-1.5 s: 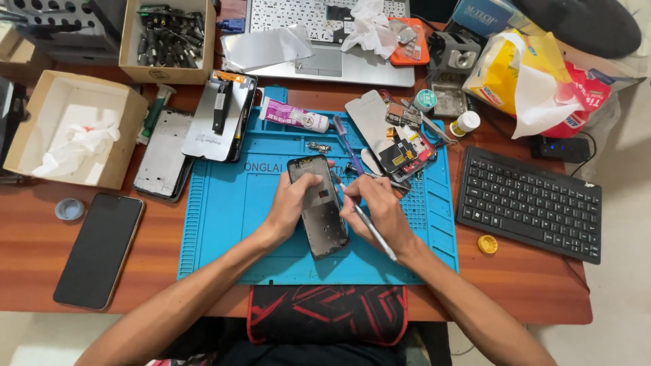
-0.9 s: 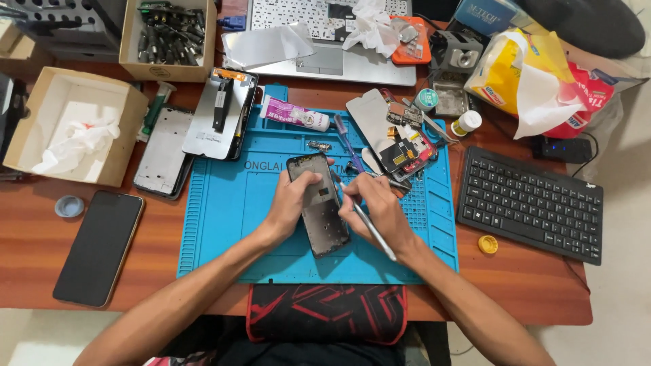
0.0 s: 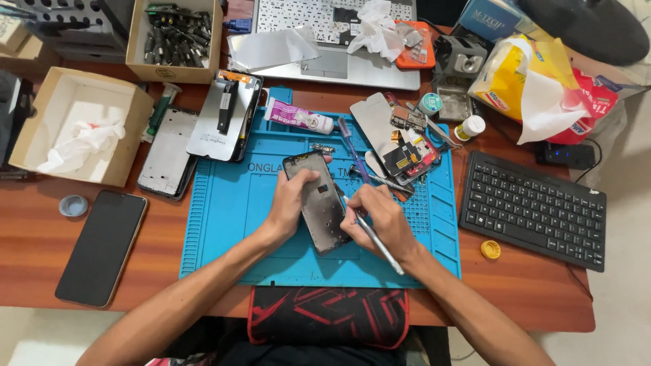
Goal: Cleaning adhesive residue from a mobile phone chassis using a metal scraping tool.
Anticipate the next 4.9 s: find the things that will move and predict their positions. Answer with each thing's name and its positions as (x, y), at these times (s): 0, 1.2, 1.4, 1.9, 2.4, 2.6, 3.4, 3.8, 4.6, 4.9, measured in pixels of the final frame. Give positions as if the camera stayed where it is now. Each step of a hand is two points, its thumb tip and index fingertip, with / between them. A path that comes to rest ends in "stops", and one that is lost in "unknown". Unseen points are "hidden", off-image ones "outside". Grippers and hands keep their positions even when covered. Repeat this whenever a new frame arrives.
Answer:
gray phone chassis: (318, 202) (313, 197) (311, 194) (307, 188) (300, 182) (299, 182) (295, 182) (293, 181) (295, 182) (300, 187)
metal scraping knife: (373, 236) (366, 237) (363, 236) (362, 233) (352, 244) (358, 243) (362, 238) stops
left hand: (324, 161)/(317, 167) (320, 164)/(323, 155) (318, 159)/(315, 150) (306, 158)/(312, 142) (295, 154)/(306, 130) (293, 155)/(304, 132) (290, 139)/(290, 163) (283, 154)/(298, 134) (292, 149)/(302, 142) (301, 152)/(300, 153)
right hand: (351, 205)/(349, 205) (347, 207)/(344, 205) (344, 210)/(342, 208) (340, 214)/(341, 211) (338, 230)/(333, 225) (341, 225)/(334, 222) (343, 220)/(338, 218) (348, 218)/(347, 216) (344, 216)/(344, 216) (339, 208)/(342, 209)

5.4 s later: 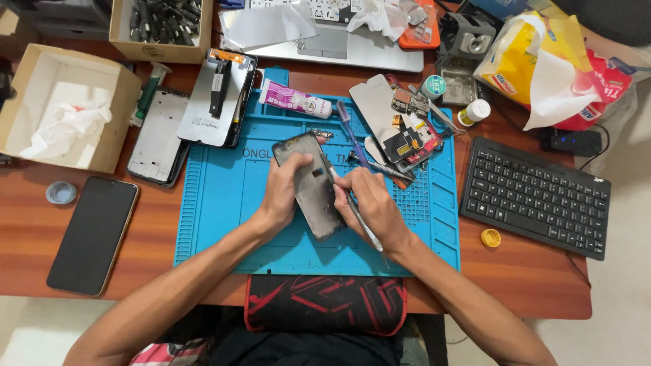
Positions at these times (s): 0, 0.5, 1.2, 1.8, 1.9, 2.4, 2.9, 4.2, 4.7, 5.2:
gray phone chassis: (312, 186) (308, 184) (302, 177) (323, 200) (321, 198) (291, 169) (284, 164) (289, 167) (320, 198) (292, 167)
metal scraping knife: (357, 212) (361, 218) (363, 219) (362, 211) (362, 212) (360, 224) (360, 225) (366, 225) (365, 206) (358, 220)
left hand: (315, 144)/(315, 147) (315, 143)/(313, 147) (309, 137)/(303, 135) (323, 160)/(319, 160) (325, 158)/(324, 162) (298, 122)/(287, 128) (290, 116)/(279, 124) (301, 122)/(287, 126) (318, 161)/(311, 163) (303, 122)/(285, 125)
right hand: (335, 187)/(336, 184) (340, 194)/(342, 192) (338, 194)/(342, 193) (341, 183)/(342, 181) (342, 185)/(342, 182) (340, 200)/(341, 198) (336, 202)/(337, 200) (342, 202)/(347, 206) (346, 182)/(345, 182) (337, 198)/(339, 202)

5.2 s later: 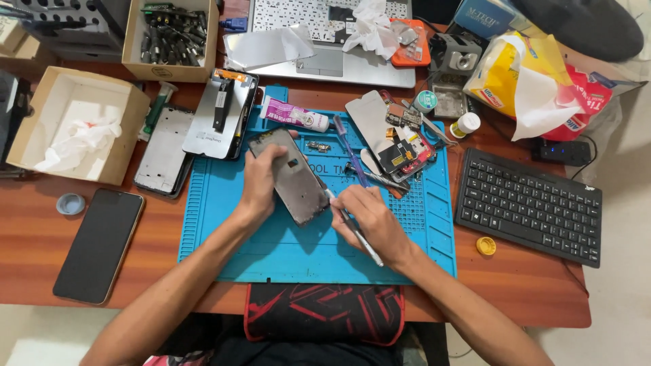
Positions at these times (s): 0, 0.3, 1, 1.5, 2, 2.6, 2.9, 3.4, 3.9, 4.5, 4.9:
gray phone chassis: (290, 177) (283, 172) (286, 176) (302, 188) (303, 188) (312, 198) (309, 196) (309, 196) (309, 197) (302, 190) (299, 187)
metal scraping knife: (354, 228) (356, 231) (355, 228) (356, 223) (360, 227) (361, 226) (364, 235) (363, 233) (364, 228) (363, 229) (367, 232)
left hand: (300, 134)/(284, 137) (291, 129)/(262, 135) (298, 135)/(287, 139) (312, 146)/(298, 147) (309, 147)/(303, 152) (314, 162)/(309, 169) (310, 162)/(303, 166) (318, 157)/(311, 161) (316, 157)/(310, 162) (312, 157)/(298, 157) (310, 148)/(298, 152)
right hand: (334, 206)/(336, 210) (334, 208)/(337, 211) (332, 208)/(335, 208) (334, 203)/(335, 203) (339, 203)/(341, 206) (344, 200)/(344, 203) (342, 209)/(345, 215) (344, 207)/(348, 214) (342, 205)/(345, 208) (339, 204)/(347, 214) (340, 209)/(350, 218)

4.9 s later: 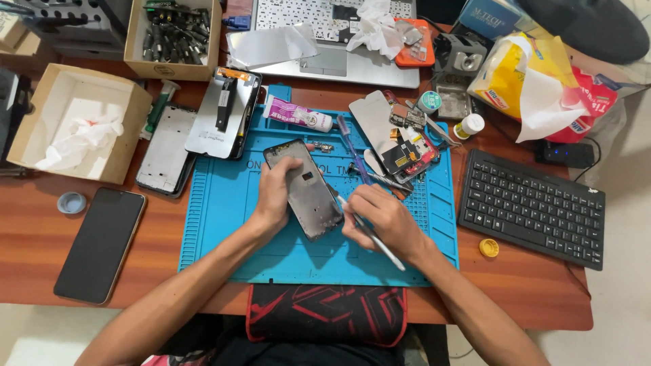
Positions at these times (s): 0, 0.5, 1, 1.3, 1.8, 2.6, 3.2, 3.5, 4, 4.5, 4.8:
gray phone chassis: (303, 189) (306, 191) (312, 200) (316, 203) (315, 201) (317, 204) (316, 202) (315, 202) (321, 210) stops
metal scraping knife: (371, 235) (369, 230) (368, 226) (369, 225) (365, 227) (368, 220) (367, 223) (373, 220) (372, 221) stops
left hand: (316, 150)/(302, 153) (315, 150)/(305, 152) (321, 161)/(314, 160) (326, 165)/(318, 166) (323, 161)/(318, 163) (327, 165)/(320, 165) (323, 163)/(319, 165) (324, 169)/(321, 169) (334, 167)/(326, 167) (323, 177)/(324, 179) (326, 178)/(320, 179)
right hand: (345, 211)/(354, 221) (341, 207)/(349, 218) (343, 203)/(345, 207) (347, 199)/(348, 204) (341, 202)/(345, 204) (344, 196)/(347, 193) (344, 199)/(345, 195) (352, 195)/(352, 192) stops

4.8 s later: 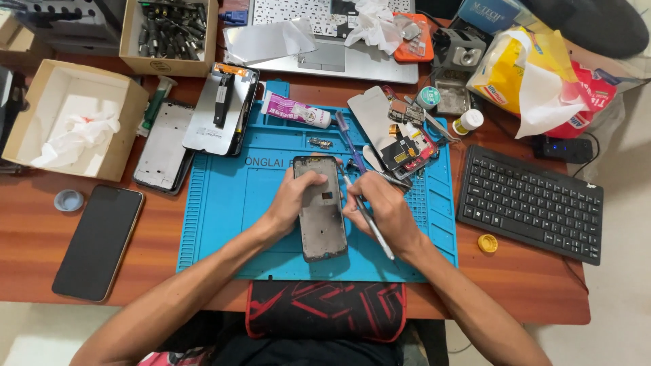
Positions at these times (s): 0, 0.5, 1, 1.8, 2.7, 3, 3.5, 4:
gray phone chassis: (319, 208) (319, 205) (321, 206) (319, 220) (326, 155) (323, 159) (287, 153) (297, 164)
metal scraping knife: (368, 219) (366, 212) (367, 219) (386, 192) (406, 185) (400, 188) (368, 218) (365, 216)
left hand: (325, 173)/(319, 175) (327, 165)/(320, 167) (338, 159)/(329, 162) (348, 198)/(353, 196) (317, 150)/(335, 137) (326, 156)/(335, 126) (305, 145)/(311, 125) (316, 156)/(322, 136)
right hand: (347, 192)/(348, 192) (346, 191)/(345, 188) (347, 191)/(348, 189) (360, 179)/(355, 175) (366, 172)/(394, 174) (364, 182)/(390, 183) (349, 204)/(345, 196) (342, 197)/(346, 195)

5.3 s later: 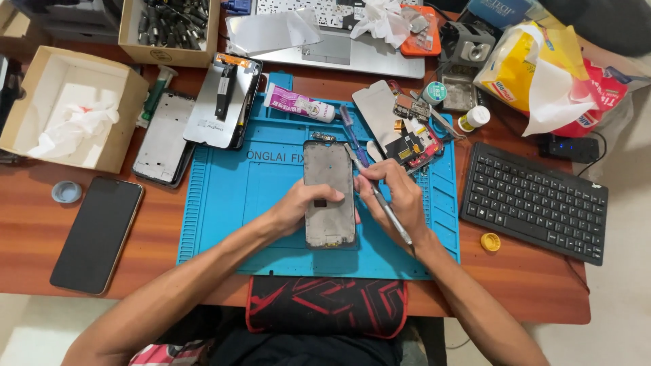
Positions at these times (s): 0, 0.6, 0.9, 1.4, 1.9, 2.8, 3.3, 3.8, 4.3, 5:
gray phone chassis: (329, 194) (320, 190) (314, 193) (311, 193) (306, 193) (296, 194) (297, 186) stops
metal scraping knife: (384, 201) (400, 193) (401, 197) (397, 200) (404, 199) (392, 207) (380, 211) (371, 217) (369, 217) (374, 215)
left hand: (352, 194)/(357, 187) (327, 190)/(359, 184) (327, 177)/(351, 196) (324, 179)/(340, 199) (322, 179)/(335, 199) (310, 186)/(304, 153) (323, 187)/(305, 141) stops
right hand: (357, 178)/(361, 176) (372, 169)/(373, 164) (369, 177)/(371, 169) (366, 181)/(366, 176) (367, 179)/(366, 176) (357, 186)/(360, 181) (346, 188)/(350, 187) (343, 193)/(344, 190) (342, 194)/(345, 190) (345, 195)/(348, 193)

